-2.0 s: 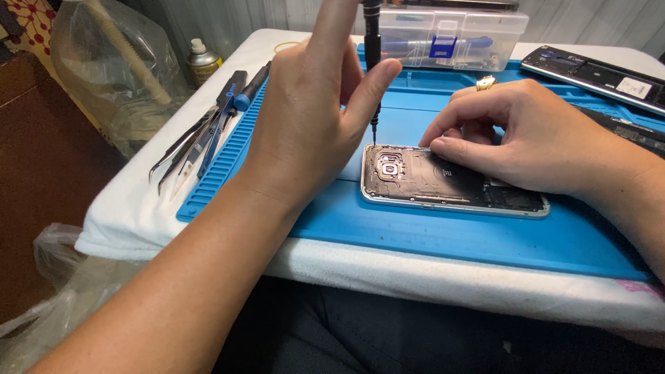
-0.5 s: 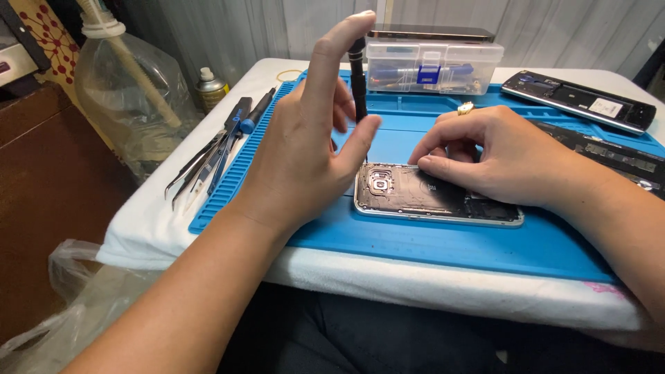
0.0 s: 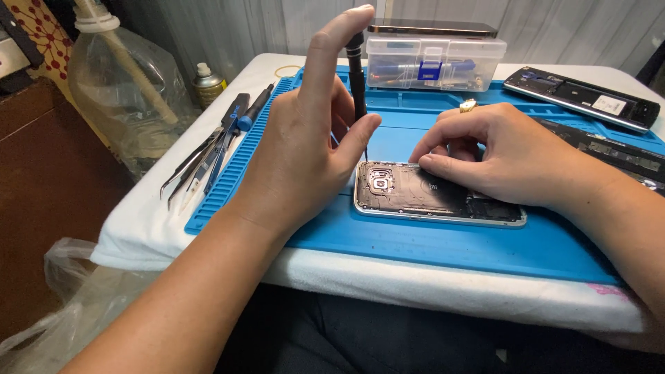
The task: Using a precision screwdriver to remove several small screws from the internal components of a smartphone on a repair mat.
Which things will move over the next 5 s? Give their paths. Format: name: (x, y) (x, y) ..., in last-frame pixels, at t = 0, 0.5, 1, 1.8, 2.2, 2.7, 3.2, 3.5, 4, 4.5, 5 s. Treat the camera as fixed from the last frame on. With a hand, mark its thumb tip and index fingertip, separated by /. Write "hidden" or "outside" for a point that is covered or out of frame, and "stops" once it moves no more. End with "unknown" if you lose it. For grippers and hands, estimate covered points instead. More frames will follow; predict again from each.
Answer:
black precision screwdriver: (359, 88) (356, 86) (353, 91) (341, 88) (342, 91) (341, 90) (353, 90) (348, 90) (362, 90) stops
left hand: (376, 121)/(362, 12) (372, 124)/(355, 16) (380, 110)/(368, 73) (369, 108)/(355, 82) (372, 115)/(337, 45) (371, 114)/(334, 44) (383, 117)/(341, 24) (382, 115)/(335, 20) (382, 116)/(360, 26) (377, 118)/(357, 24) (374, 119)/(355, 25)

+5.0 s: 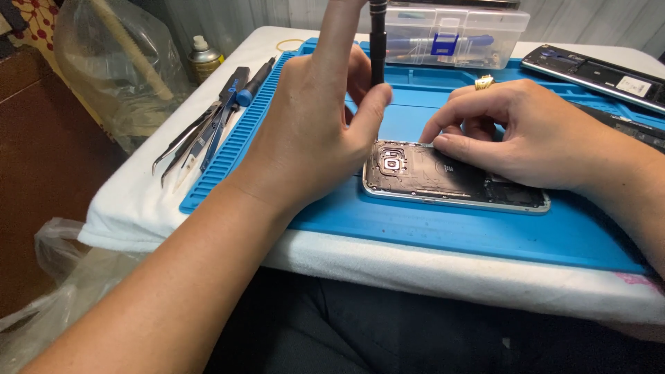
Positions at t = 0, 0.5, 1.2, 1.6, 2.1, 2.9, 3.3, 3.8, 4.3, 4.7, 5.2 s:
black precision screwdriver: (377, 57) (368, 57) (312, 44) (293, 47) (364, 54) (404, 59) (411, 57) (410, 57) (406, 59) (411, 60) (406, 57)
left hand: (389, 91)/outside (395, 84)/(369, 2) (334, 54)/(318, 35) (311, 41)/(290, 36) (389, 74)/(356, 9) (412, 91)/outside (423, 97)/outside (408, 92)/outside (417, 89)/outside (414, 87)/outside (415, 90)/outside
right hand: (437, 145)/(423, 151) (439, 144)/(423, 151) (439, 144)/(423, 149) (439, 144)/(422, 148) (437, 144)/(421, 151) (437, 143)/(421, 151) (437, 143)/(421, 151) (438, 145)/(421, 150) (462, 196)/(432, 146) (470, 210)/(464, 160) (471, 207)/(471, 166)

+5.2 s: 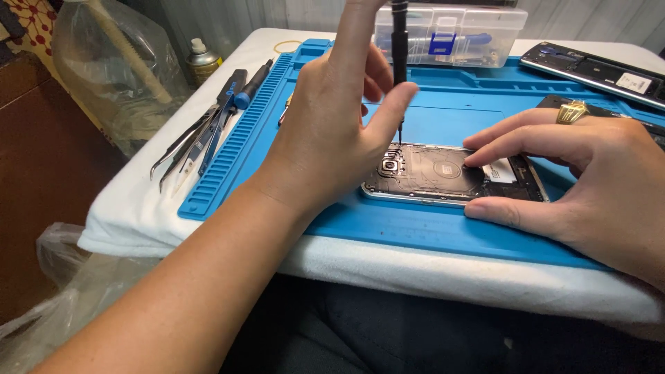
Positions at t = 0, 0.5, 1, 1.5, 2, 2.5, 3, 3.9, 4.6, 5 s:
flat black phone body: (608, 114) (608, 114) (557, 118) (437, 116) stops
black phone with empty battery bay: (600, 73) (600, 73) (600, 73) (600, 73) (608, 71) (599, 68) (466, 94) stops
left hand: (410, 92)/outside (411, 96)/outside (408, 96)/outside (409, 93)/outside (408, 93)/outside (410, 94)/outside (405, 95)/outside (411, 90)/outside (408, 97)/outside (410, 94)/(391, 11)
right hand: (467, 208)/(468, 167) (567, 141)/(567, 104) (556, 157)/(545, 89) (543, 74)/(552, 28) (593, 103)/(606, 41) (618, 105)/(607, 50) (483, 119)/(472, 65) (435, 206)/(419, 149) stops

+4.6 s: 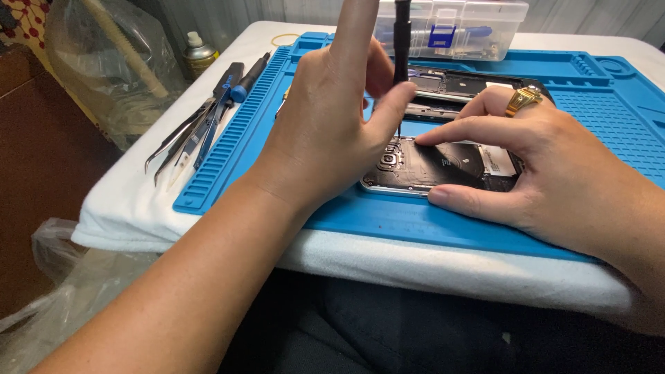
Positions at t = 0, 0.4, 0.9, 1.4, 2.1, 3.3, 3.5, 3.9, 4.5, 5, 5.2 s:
black precision screwdriver: (401, 52) (395, 49) (395, 47) (398, 47) (403, 48) (398, 49) (398, 49) (398, 48) (402, 49) (346, 61) (351, 71)
left hand: (410, 88)/outside (413, 85)/outside (416, 88)/(393, 9) (410, 83)/(394, 10) (401, 83)/outside (414, 90)/(392, 19) (415, 89)/(392, 22) (413, 87)/(392, 21) (410, 83)/(398, 25) (362, 84)/(329, 15) (372, 101)/(333, 20)
right hand: (435, 199)/(418, 143) (436, 198)/(418, 143) (436, 198)/(418, 142) (434, 195)/(405, 137) (433, 197)/(405, 137) (433, 197)/(410, 135) (433, 198)/(411, 132) (432, 196)/(408, 133) (404, 178)/(406, 150) (412, 177)/(410, 136) (432, 194)/(424, 131)

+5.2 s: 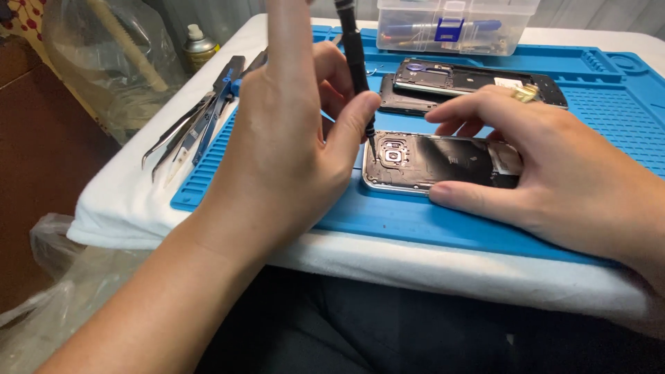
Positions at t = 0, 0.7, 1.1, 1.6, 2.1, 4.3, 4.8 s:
black precision screwdriver: (356, 64) (379, 58) (381, 55) (380, 53) (383, 46) (379, 21) (381, 40)
silver-edged smartphone with exposed back: (455, 164) (460, 164) (462, 164) (463, 163) (468, 152) (488, 82) (488, 82)
left hand: (377, 96)/(338, 10) (379, 103)/outside (391, 100)/outside (383, 102)/outside (383, 100)/outside (390, 78)/outside (396, 88)/outside
right hand: (438, 194)/(431, 128) (439, 195)/(440, 136) (438, 196)/(442, 139) (441, 198)/(439, 134) (435, 210)/(487, 125) unknown

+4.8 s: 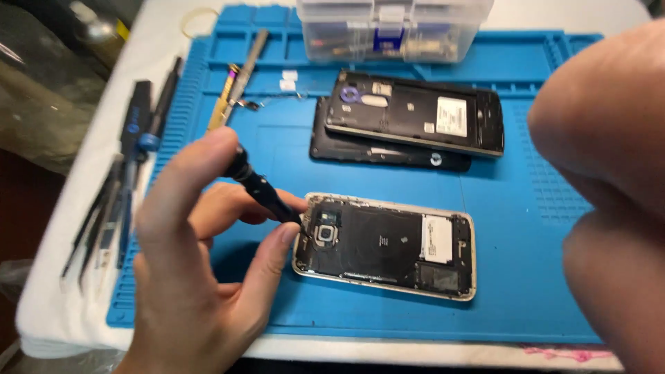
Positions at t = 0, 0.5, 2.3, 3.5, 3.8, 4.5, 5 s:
black precision screwdriver: (264, 192) (271, 202) (283, 167) (279, 169) (282, 173) (270, 169) (265, 161)
silver-edged smartphone with exposed back: (384, 247) (384, 247) (384, 247) (384, 247) (384, 247) (363, 231) (358, 227)
left hand: (292, 232)/(215, 139) (280, 249)/(250, 151) (300, 207)/(257, 116) (294, 211)/(247, 109) (296, 216)/(254, 118) (288, 207)/(235, 114) (276, 182)/(234, 94)

